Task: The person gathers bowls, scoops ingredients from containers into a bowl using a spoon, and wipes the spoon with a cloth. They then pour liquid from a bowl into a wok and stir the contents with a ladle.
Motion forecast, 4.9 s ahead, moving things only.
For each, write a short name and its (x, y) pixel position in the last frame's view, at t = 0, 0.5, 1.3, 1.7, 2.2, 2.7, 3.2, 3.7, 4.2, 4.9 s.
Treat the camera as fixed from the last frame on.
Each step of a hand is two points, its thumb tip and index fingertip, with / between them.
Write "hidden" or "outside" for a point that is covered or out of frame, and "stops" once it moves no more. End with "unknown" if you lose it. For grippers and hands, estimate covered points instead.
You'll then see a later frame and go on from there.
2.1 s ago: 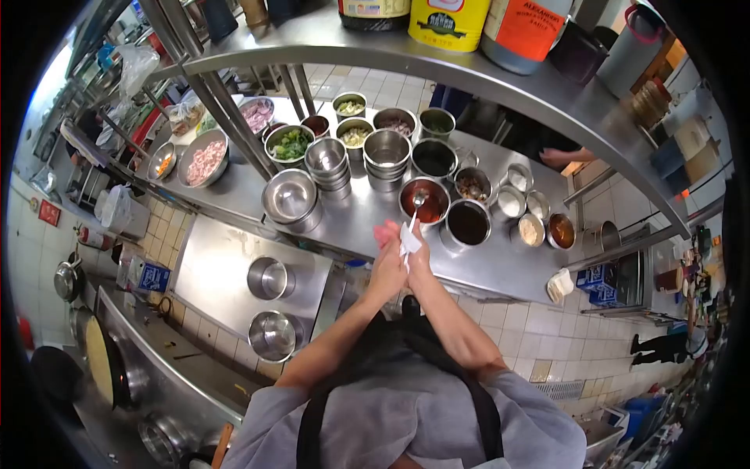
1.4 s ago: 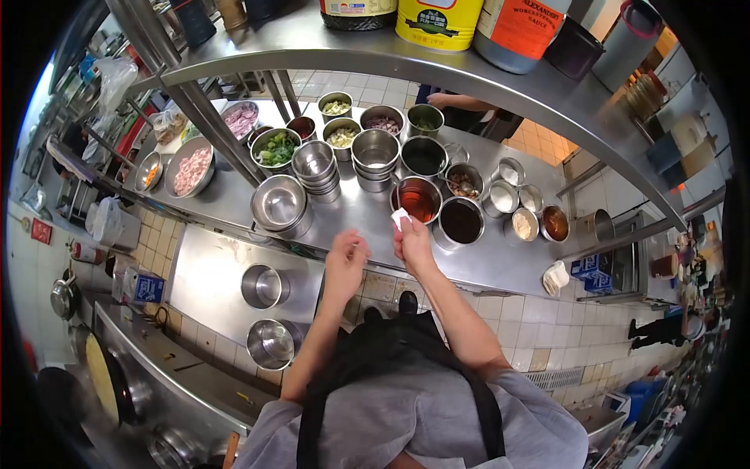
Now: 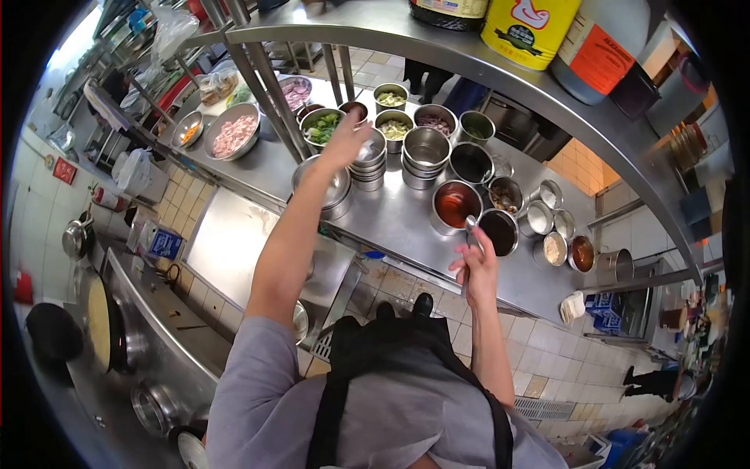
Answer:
small metal spoon: (473, 234) (528, 253) (588, 274) (598, 247) (574, 252) (572, 250) (569, 213) (571, 252) (560, 234) (557, 213)
small straight-sided steel bowl: (288, 261) (286, 261) (420, 278) (497, 294) (502, 296) (514, 294) (511, 293) (504, 287) (513, 288) (503, 289)
steel cup of yellow powder: (554, 249) (554, 249) (554, 249) (554, 249) (552, 250) (549, 257) (549, 257) (559, 256) (584, 253) (584, 253)
steel cup of off-white powder: (564, 224) (564, 224) (564, 224) (564, 224) (564, 224) (561, 239) (582, 228) stops
steel cup of white granules: (538, 217) (538, 217) (538, 217) (538, 217) (538, 217) (538, 217) (538, 217) (538, 217) (553, 218) (578, 272)
steel cup of bright white powder: (550, 193) (550, 193) (550, 193) (550, 193) (550, 193) (550, 193) (550, 193) (550, 193) (550, 193) (545, 208)
left hand: (367, 128)/(353, 112) (274, 275)/(269, 279) (405, 285)/(401, 284) (496, 299)/(492, 298) (504, 306)/(500, 305) (515, 304)/(512, 304) (514, 304)/(510, 304) (505, 300)/(501, 300) (515, 300)/(510, 300) (506, 301)/(503, 302)
right hand: (471, 248)/(469, 234) (484, 265)/(475, 257) (589, 270)/(585, 269) (598, 247)/(594, 246) (578, 245)/(573, 242) (579, 247)/(573, 247) (570, 212)/(568, 214) (575, 254)/(572, 252) (564, 235)/(560, 234) (560, 212)/(558, 209)

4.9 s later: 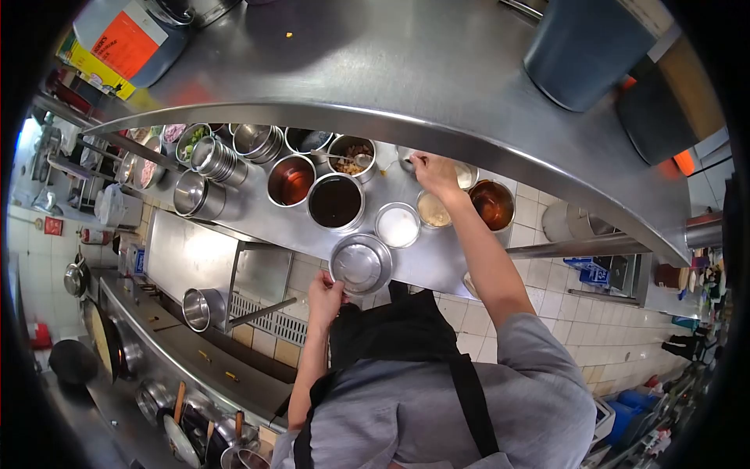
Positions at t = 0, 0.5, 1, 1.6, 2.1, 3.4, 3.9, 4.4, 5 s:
small metal spoon: (412, 161) (397, 221) (430, 245) (428, 251) (436, 247) (403, 217) (411, 221) (408, 217) (408, 215)
small straight-sided steel bowl: (360, 264) (380, 274) (374, 276) (379, 273) (377, 271) (360, 268) (358, 261) stops
steel cup of bright white powder: (408, 157) (386, 202) (388, 210) stops
left hand: (341, 281)/(336, 282) (356, 282)/(350, 279) (353, 284)/(346, 283) (359, 280)/(350, 279) (357, 277)/(350, 278) (340, 279)/(332, 279) (337, 272)/(331, 274) stops
right hand: (413, 158)/(415, 155) (406, 219)/(405, 218) (435, 252)/(434, 248) (447, 251)/(439, 249) (448, 247)/(440, 245) (408, 222)/(406, 221) (425, 217)/(415, 219) (419, 214)/(413, 215) (415, 214)/(410, 213)

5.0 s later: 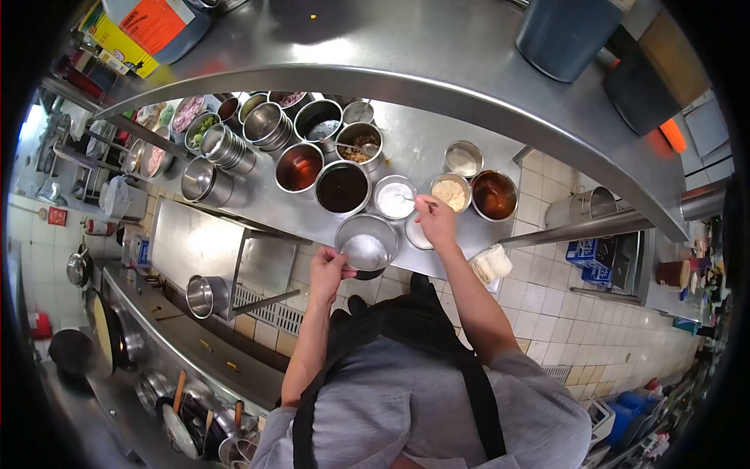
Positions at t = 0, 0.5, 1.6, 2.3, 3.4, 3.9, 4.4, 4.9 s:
small metal spoon: (414, 200) (422, 204) (396, 202) (418, 207) (426, 209) (412, 208) (420, 209) (439, 239)
small straight-sided steel bowl: (366, 243) (367, 242) (211, 254) stops
wide steel mixing bowl: (205, 297) (205, 297) (204, 295) (303, 259) (366, 241) (364, 243) (365, 243) (374, 247)
left hand: (346, 253)/(338, 256) (346, 254)/(339, 257) (207, 298)/(217, 298) (283, 272)/(280, 277) (342, 245)/(338, 250) (340, 246)/(337, 251) (341, 247)/(337, 250) (349, 251)/(343, 254)
right hand: (420, 200)/(416, 198) (435, 200)/(428, 200) (402, 209)/(405, 205) (438, 211)/(432, 209) (444, 209)/(437, 208) (423, 207)/(417, 207) (442, 212)/(434, 211) (454, 242)/(448, 239)

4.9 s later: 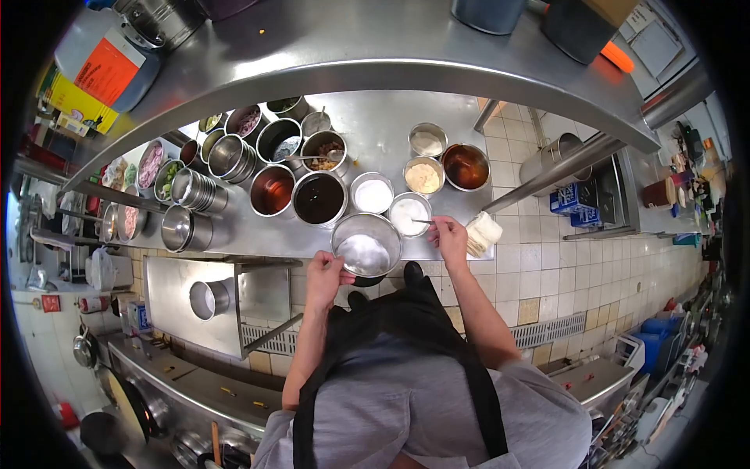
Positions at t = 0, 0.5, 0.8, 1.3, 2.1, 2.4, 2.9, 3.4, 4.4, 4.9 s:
small straight-sided steel bowl: (209, 299) (209, 299) (209, 299) (209, 299) (209, 299) (209, 299) (209, 299) (209, 299) (202, 327) (346, 468)
wide steel mixing bowl: (366, 244) (367, 246) (366, 246) (367, 245) (368, 245) (368, 246) (367, 245) (288, 283) (230, 302) (349, 427)
left hand: (341, 256)/(337, 261) (343, 256)/(339, 262) (342, 257)/(338, 262) (343, 256)/(339, 261) (343, 258)/(339, 262) (344, 258)/(339, 262) (345, 260)/(336, 261) (266, 306)/(263, 308) (221, 327)/(214, 323) (365, 457)/(351, 460)
right hand: (440, 220)/(434, 219) (429, 218)/(426, 214) (444, 221)/(437, 219) (431, 228)/(429, 224) (438, 225)/(431, 224) (441, 225)/(437, 223) (445, 226)/(440, 224) (421, 262)/(432, 261) (350, 310)/(348, 298) (361, 328)/(354, 324)

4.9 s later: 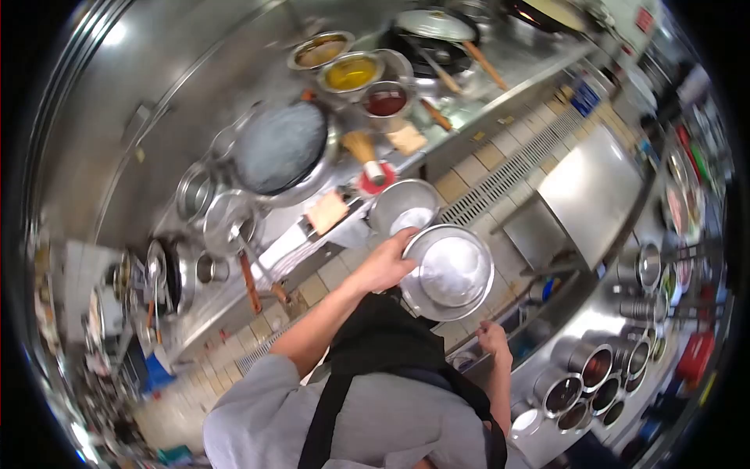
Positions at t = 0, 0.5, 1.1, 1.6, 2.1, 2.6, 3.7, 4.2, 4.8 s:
small straight-sided steel bowl: (405, 209) (183, 280) (207, 284) (210, 267) stops
wide steel mixing bowl: (445, 272) (214, 271) (212, 249) (214, 230) (221, 220) (221, 220) (221, 220) (215, 216) (212, 220)
long steel ladle: (254, 258) (178, 239) (157, 222) (203, 169) (188, 180) (165, 186) (137, 219) (189, 171) (174, 188)
left hand: (412, 263)/(415, 234) (196, 289)/(190, 277) (206, 265)/(205, 265) (210, 244)/(201, 250) (217, 242)/(208, 246) (243, 279)/(247, 283) (207, 249)/(210, 251) (219, 232)/(215, 233) (224, 277)/(226, 280)
right hand: (475, 329)/(480, 323) (280, 295)/(285, 289) (247, 259)/(248, 251) (273, 202)/(278, 191) (258, 185)/(255, 190) (227, 184)/(223, 191) (219, 237)/(223, 236) (260, 203)/(266, 187) (241, 188)/(237, 193)

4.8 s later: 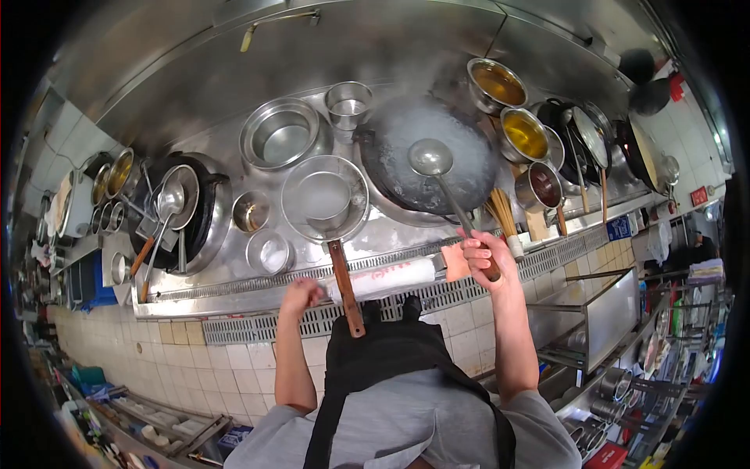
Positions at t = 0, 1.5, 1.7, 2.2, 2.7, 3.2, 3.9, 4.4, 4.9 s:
long steel ladle: (450, 199) (459, 197) (457, 202) (417, 206) (369, 215) (477, 178) (441, 198) (395, 203) (437, 138)
left hand: (315, 282)/(315, 287) (306, 348)/(309, 352) (310, 350)/(312, 353) (311, 354)/(315, 355) (313, 358)/(316, 360) (318, 358)/(321, 362) (324, 365)/(327, 368) (330, 380)/(332, 381) (332, 383)/(333, 383)
right hand: (477, 232)/(464, 232) (462, 235)/(464, 237) (476, 226)/(468, 230) (451, 239)/(440, 246) (393, 260)/(396, 263) (479, 227)/(486, 224) (473, 224)/(461, 230) (423, 240)/(424, 243) (469, 228)/(473, 206)

